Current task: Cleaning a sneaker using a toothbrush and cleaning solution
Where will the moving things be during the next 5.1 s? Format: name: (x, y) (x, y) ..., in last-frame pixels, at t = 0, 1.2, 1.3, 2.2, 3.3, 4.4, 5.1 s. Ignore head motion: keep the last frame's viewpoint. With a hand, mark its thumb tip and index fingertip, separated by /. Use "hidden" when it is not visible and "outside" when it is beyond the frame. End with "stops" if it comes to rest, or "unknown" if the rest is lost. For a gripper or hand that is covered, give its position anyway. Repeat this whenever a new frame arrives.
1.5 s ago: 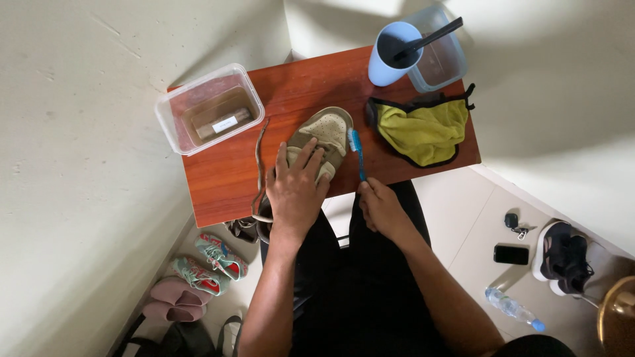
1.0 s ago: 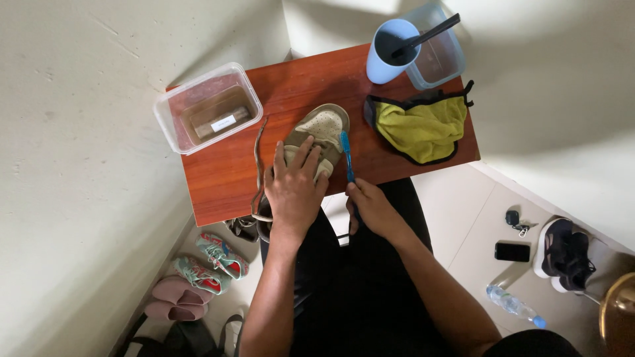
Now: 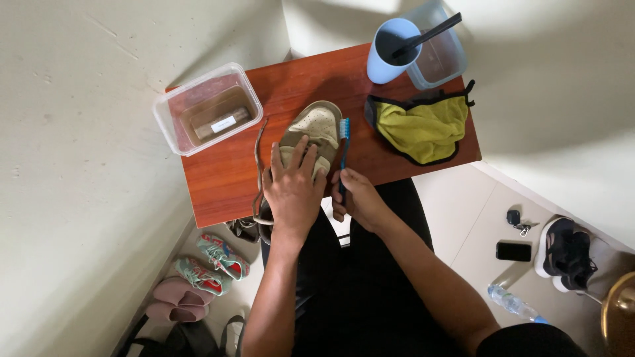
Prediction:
blue toothbrush: (344, 157) (348, 137) (347, 132) (352, 154) (353, 130) (359, 160) (365, 153)
left hand: (320, 174)/(315, 149) (321, 173)/(315, 149) (321, 174)/(314, 150) (322, 174)/(315, 149) (306, 173)/(305, 149) (324, 184)/(319, 157) (329, 191)/(319, 158)
right hand: (342, 169)/(331, 178) (350, 155)/(340, 164) (348, 147)/(339, 159) (354, 171)/(346, 182) (330, 160)/(342, 154) (368, 188)/(367, 158) (374, 173)/(368, 146)

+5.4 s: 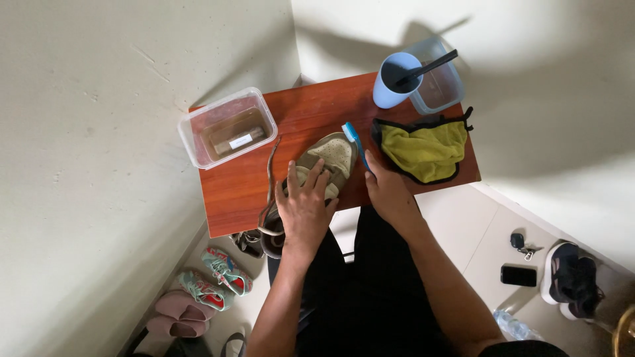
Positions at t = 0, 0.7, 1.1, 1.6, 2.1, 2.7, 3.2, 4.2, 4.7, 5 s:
blue toothbrush: (361, 153) (366, 165) (365, 171) (361, 188) (353, 176) (349, 170) (359, 186) (424, 85) stops
left hand: (333, 204)/(326, 174) (334, 202)/(326, 175) (333, 203)/(326, 174) (334, 203)/(327, 175) (333, 203)/(326, 175) (333, 202)/(326, 176) (334, 202)/(326, 174) (337, 189)/(330, 164) (336, 186)/(328, 170) (332, 197)/(322, 177)
right hand: (370, 171)/(368, 148) (366, 183)/(370, 161) (372, 190)/(370, 169) (369, 211)/(365, 188) (361, 195)/(355, 172) (362, 188)/(350, 167) (371, 205)/(361, 181) (429, 87)/(427, 87) (418, 130)/(438, 136) (373, 143)/(385, 124)

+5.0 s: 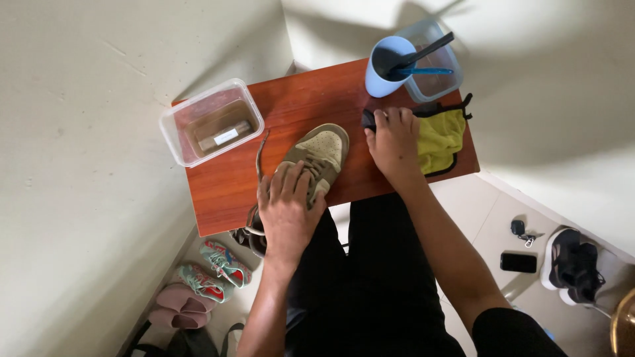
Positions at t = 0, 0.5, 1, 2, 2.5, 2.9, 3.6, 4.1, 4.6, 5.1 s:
beige and brown sneaker: (301, 183) (298, 184) (298, 186) (300, 186) (300, 186) (302, 188) (302, 186) (304, 183) (298, 186) (321, 188)
yellow and gray cloth: (429, 139) (404, 140) (402, 144) (402, 147) (405, 152) (407, 155) (412, 144) (425, 148) stops
left hand: (322, 194)/(311, 173) (321, 189)/(308, 171) (318, 189)/(308, 173) (318, 189)/(309, 174) (319, 188)/(310, 174) (320, 190)/(311, 175) (322, 196)/(315, 171) (313, 201)/(297, 174) (271, 213)/(264, 195) (329, 227)/(309, 207)
right hand: (366, 134)/(378, 114) (343, 136)/(332, 125) (353, 164)/(336, 157) (358, 167)/(343, 161) (350, 170)/(346, 155) (366, 176)/(360, 163) (383, 172)/(388, 146) (358, 189)/(374, 153) (277, 271)/(268, 246) (343, 260)/(347, 249)

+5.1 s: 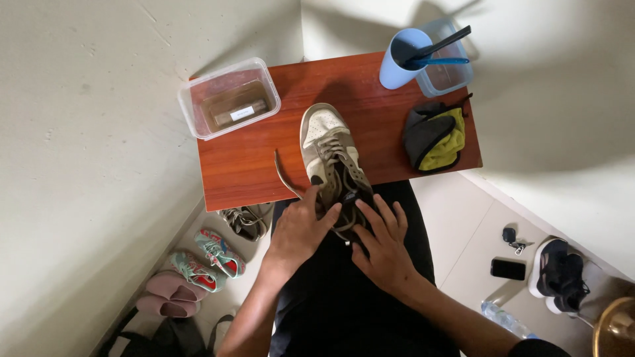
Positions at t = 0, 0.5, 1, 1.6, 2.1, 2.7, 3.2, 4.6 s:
beige and brown sneaker: (334, 169) (362, 175) (344, 163) (341, 153) (333, 156) (330, 157) (333, 154) (318, 172)
blue toothbrush: (439, 61) (439, 61) (439, 61) (439, 61) (436, 62) (438, 71) (431, 77) (384, 159)
left hand: (340, 206)/(320, 189) (320, 198)/(297, 161) (318, 199)/(289, 164) (316, 174)/(294, 153) (388, 147)/(383, 118) (383, 145)/(369, 114) (374, 147)/(374, 117) (359, 188)/(338, 143)
right hand: (351, 241)/(355, 231) (416, 195)/(426, 184) (396, 140)/(395, 124) (391, 126)/(391, 111) (448, 55)/(452, 48) (467, 89)/(466, 85) (456, 89)/(444, 105) (406, 159)/(398, 159)

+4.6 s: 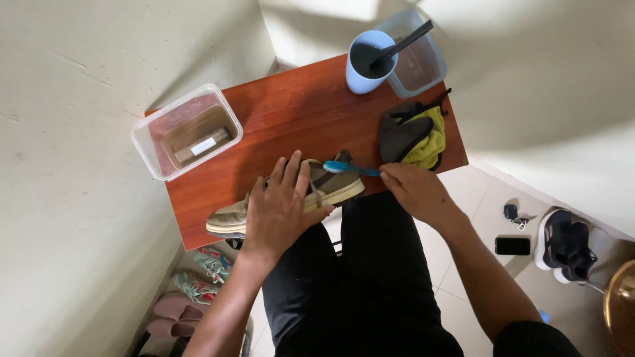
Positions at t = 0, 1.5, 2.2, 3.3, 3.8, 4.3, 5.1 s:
blue toothbrush: (361, 171) (343, 184) (346, 181) (363, 168) (360, 173) (372, 188) (338, 209)
left hand: (334, 212)/(306, 166) (336, 213)/(308, 177) (329, 216)/(306, 173) (324, 206)/(307, 163) (325, 209)/(309, 161) (325, 213)/(298, 164) (319, 211)/(300, 163)
right hand: (382, 172)/(375, 169) (369, 186)/(369, 184) (369, 182)/(369, 183) (380, 176)/(381, 178) (379, 184)/(378, 183) (391, 199)/(389, 194) (333, 227)/(341, 218)

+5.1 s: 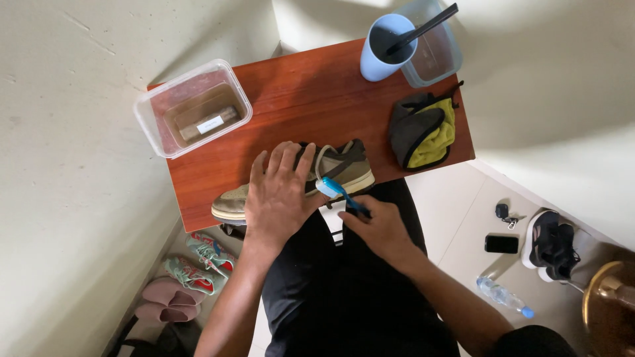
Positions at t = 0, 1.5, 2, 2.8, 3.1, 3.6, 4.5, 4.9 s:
blue toothbrush: (345, 197) (368, 170) (381, 173) (375, 161) (380, 167) (374, 161) (382, 178) (378, 176)
left hand: (328, 197)/(312, 148) (327, 215)/(309, 148) (330, 214)/(306, 145) stops
right hand: (339, 215)/(348, 206) (383, 170)/(402, 190) (399, 176)/(416, 201) (388, 169)/(406, 195) (395, 178)/(404, 207) (387, 173)/(394, 202) (393, 186)/(398, 213) (391, 186)/(396, 214)

